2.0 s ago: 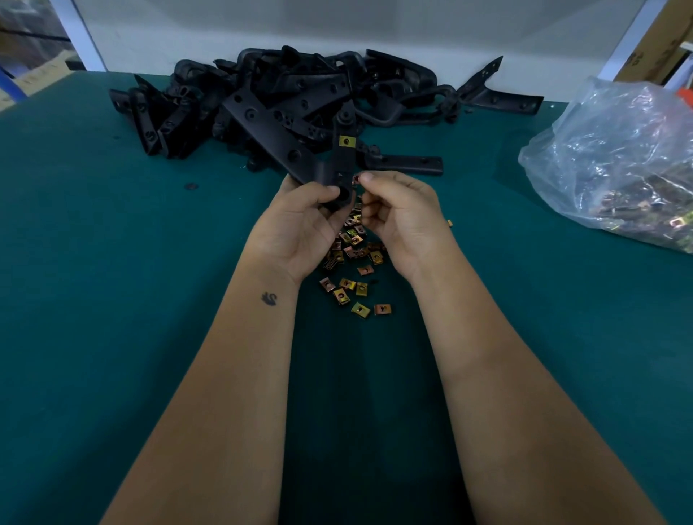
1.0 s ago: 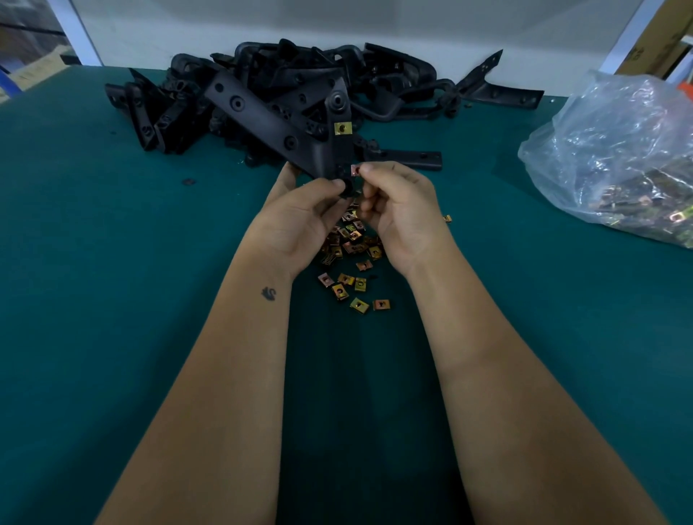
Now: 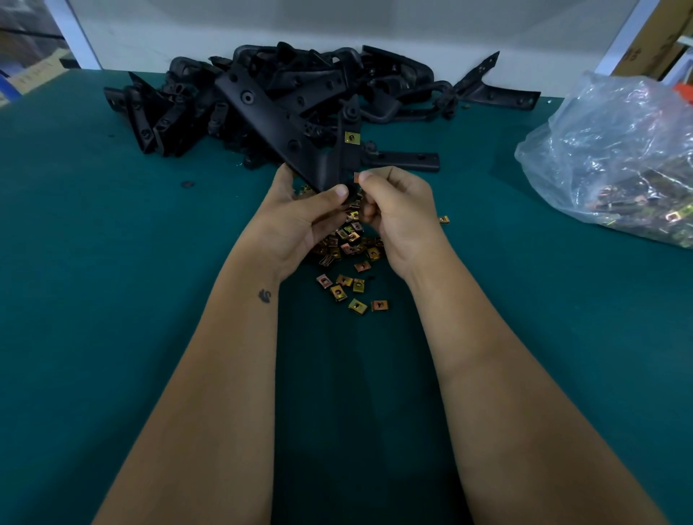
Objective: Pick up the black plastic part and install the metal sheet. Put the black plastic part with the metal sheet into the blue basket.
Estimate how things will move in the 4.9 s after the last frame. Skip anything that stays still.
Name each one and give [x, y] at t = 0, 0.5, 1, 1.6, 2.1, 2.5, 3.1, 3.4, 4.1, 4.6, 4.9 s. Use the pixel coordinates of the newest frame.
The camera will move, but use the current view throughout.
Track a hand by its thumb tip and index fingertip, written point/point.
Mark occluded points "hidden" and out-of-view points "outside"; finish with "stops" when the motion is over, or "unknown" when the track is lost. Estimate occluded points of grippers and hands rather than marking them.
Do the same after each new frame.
black angled plastic part: [298, 147] [295, 145] [306, 145] [304, 144] [286, 152] [289, 161] [289, 153] [289, 159] [361, 141] outside outside
small copper-colored metal clip: [357, 178] [355, 176] [360, 182] [354, 178] [358, 168] [364, 165] [364, 148] [362, 150] [444, 151] outside outside
left hand: [346, 190]/[327, 155] [344, 188]/[324, 150] [351, 195]/[334, 154] [356, 194]/[339, 155] [360, 195]/[340, 163] [355, 198]/[356, 163] [352, 192]/[356, 166] [324, 152]/[359, 158] [397, 148]/[405, 158] outside outside
right hand: [358, 179]/[360, 187] [358, 178]/[356, 182] [363, 184]/[368, 192] [356, 180]/[357, 187] [340, 163]/[345, 172] [345, 166]/[372, 198] [337, 155]/[372, 146] [339, 154]/[369, 155] [408, 162]/[416, 168] outside outside

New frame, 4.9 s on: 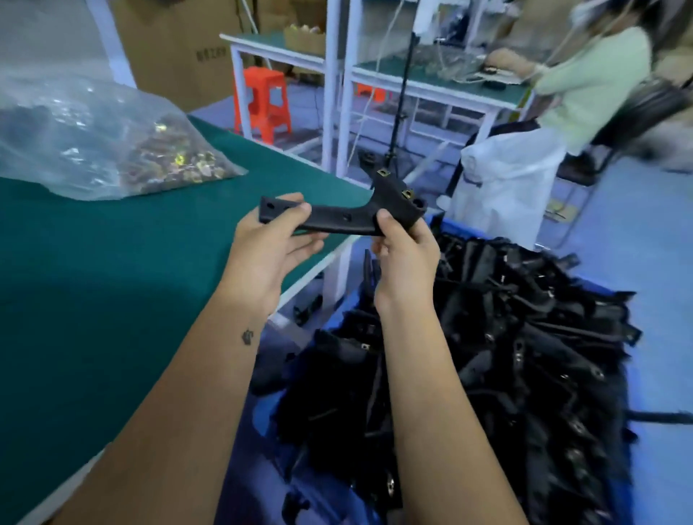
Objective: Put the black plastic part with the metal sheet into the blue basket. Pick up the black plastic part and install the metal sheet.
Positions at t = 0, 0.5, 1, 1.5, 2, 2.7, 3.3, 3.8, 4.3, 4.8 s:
black angled plastic part: [349, 219] [517, 249] hidden hidden hidden hidden hidden hidden hidden hidden
small copper-colored metal clip: [408, 196] [579, 240] hidden hidden hidden hidden hidden hidden hidden hidden
left hand: [304, 206]/[303, 200] [391, 257]/[400, 256] [341, 210]/[359, 207] outside outside outside outside outside outside outside
right hand: [378, 215]/[381, 206] [543, 247]/[551, 243] [445, 210]/[491, 181] outside outside outside outside outside outside outside

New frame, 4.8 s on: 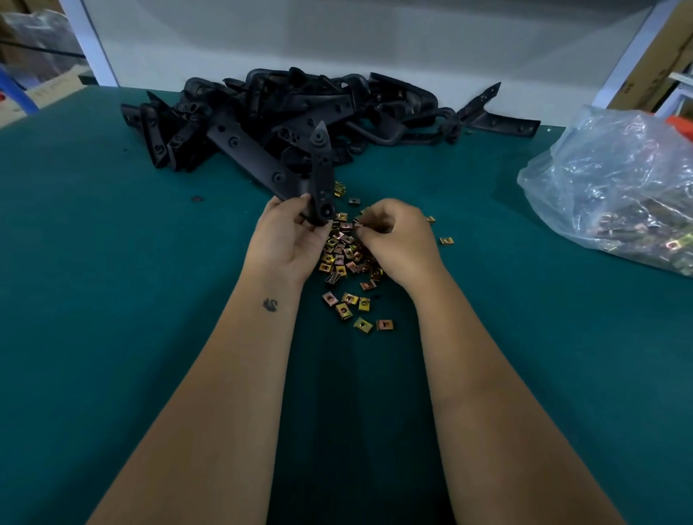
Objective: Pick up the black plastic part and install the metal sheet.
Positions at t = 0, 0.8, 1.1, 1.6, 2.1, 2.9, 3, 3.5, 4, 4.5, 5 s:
black angled plastic part: [280, 180] [309, 182] [314, 182] [316, 181] [319, 181] [319, 172] [302, 171] [284, 178] [291, 178] [294, 178] [299, 176]
small copper-colored metal clip: [358, 223] [371, 191] [374, 189] [379, 190] [378, 192] [369, 181] [354, 170] [335, 176] [343, 175] [340, 160] [349, 161]
left hand: [312, 200]/[303, 195] [346, 189]/[335, 184] [352, 193]/[339, 185] [355, 197]/[342, 186] [364, 203]/[346, 187] [361, 196]/[345, 182] [343, 185]/[328, 176] [327, 187]/[310, 176] [334, 188]/[317, 179] [338, 197]/[328, 181] [343, 201]/[330, 179]
right hand: [355, 227]/[356, 223] [371, 201]/[376, 187] [376, 198]/[376, 186] [383, 193]/[389, 181] [376, 194]/[382, 180] [375, 186]/[381, 171] [403, 191]/[399, 176] [379, 234]/[374, 211] [364, 218]/[374, 223] [372, 198]/[367, 185] [363, 207]/[365, 186]

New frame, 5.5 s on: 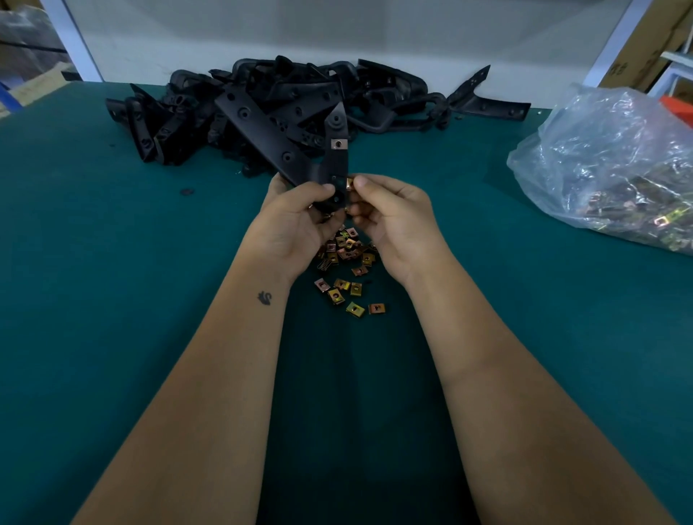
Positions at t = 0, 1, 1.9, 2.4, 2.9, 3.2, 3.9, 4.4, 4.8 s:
black angled plastic part: [289, 159] [299, 152] [292, 159] [293, 163] [291, 161] [290, 164] [308, 160] [316, 163] [296, 163]
small copper-colored metal clip: [339, 144] [355, 146] [345, 138] [345, 141] [342, 136] [336, 137] [369, 161] [378, 166] [354, 145]
left hand: [335, 189]/[320, 162] [344, 187]/[329, 157] [340, 199]/[339, 161] [343, 199]/[342, 163] [344, 199]/[336, 156] [335, 203]/[340, 165] [338, 214]/[340, 164] [341, 191]/[348, 169] [317, 173]/[326, 166]
right hand: [353, 185]/[348, 182] [355, 188]/[357, 190] [335, 183]/[349, 190] [338, 179]/[351, 204] [337, 177]/[355, 202] [325, 181]/[350, 171] [348, 173]/[369, 177] [360, 167]/[368, 183] [343, 196]/[352, 189]

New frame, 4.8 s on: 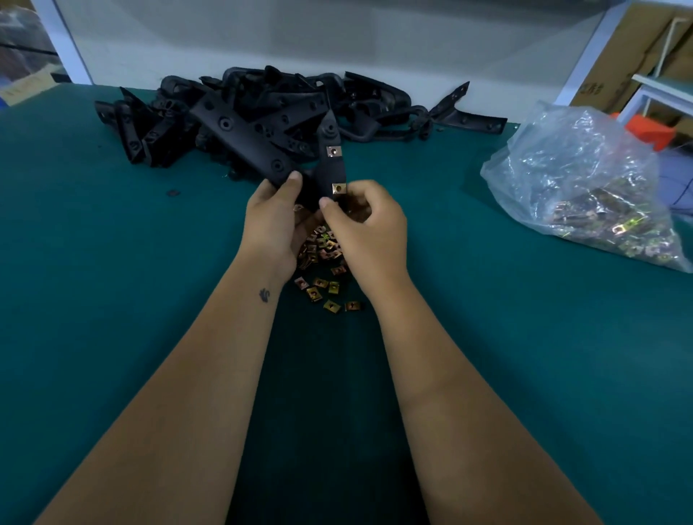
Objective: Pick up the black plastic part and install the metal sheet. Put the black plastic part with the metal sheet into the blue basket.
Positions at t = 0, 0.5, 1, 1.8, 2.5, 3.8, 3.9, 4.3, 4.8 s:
black angled plastic part: [279, 167] [434, 180] outside outside hidden hidden hidden hidden hidden
small copper-colored metal clip: [335, 152] [505, 156] outside outside hidden hidden hidden hidden hidden
small brass metal clip: [339, 188] [511, 194] outside outside hidden hidden hidden hidden hidden
black angled plastic part: [287, 118] [287, 118] [287, 118] [287, 118] [287, 118] [287, 118] [287, 118] [283, 121] [281, 143]
left hand: [299, 177]/[308, 171] [442, 183]/[449, 192] outside outside outside [274, 191]/[286, 179] [270, 189]/[285, 178] [263, 190]/[275, 177] [276, 152]/[303, 161]
right hand: [323, 199]/[332, 193] [465, 212]/[464, 210] outside outside outside [323, 182]/[315, 181] [306, 168]/[304, 151] [279, 146]/[285, 129] [325, 191]/[307, 163]

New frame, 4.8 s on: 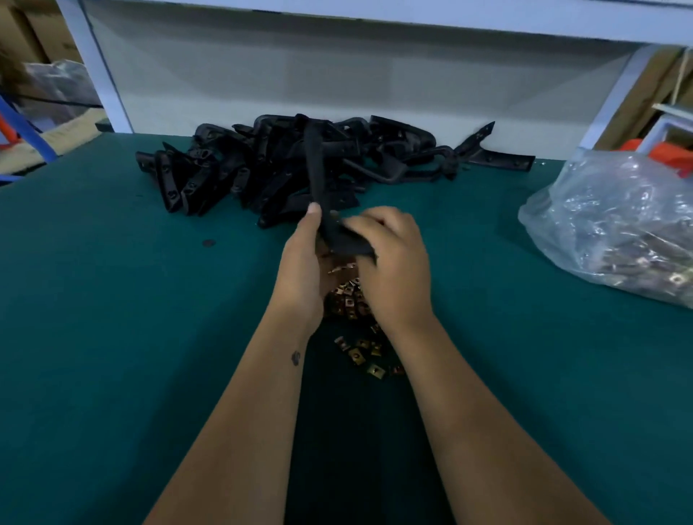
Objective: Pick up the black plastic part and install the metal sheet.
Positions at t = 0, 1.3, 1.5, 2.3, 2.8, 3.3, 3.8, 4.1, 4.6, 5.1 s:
black angled plastic part: [321, 199] [282, 212] [285, 212] [282, 218] [269, 222] [277, 218] [261, 219] [264, 219] [264, 220] [291, 214]
small brass metal clip: hidden hidden hidden hidden hidden hidden hidden hidden [357, 287] [379, 242]
left hand: [317, 209]/[342, 215] [344, 234]/[322, 223] [345, 229]/[328, 214] [342, 232]/[325, 222] [327, 231]/[310, 226] [335, 232]/[316, 221] [322, 228]/[303, 217] [324, 230]/[305, 222] [323, 231]/[305, 222] [350, 237]/[332, 216]
right hand: [364, 246]/[347, 218] [387, 273]/[384, 266] [378, 260]/[383, 254] [373, 264]/[377, 249] [364, 266]/[357, 236] [386, 236]/[379, 237] [361, 268]/[348, 249] [376, 253]/[375, 251] [352, 286]/[362, 287] [382, 251]/[379, 233]

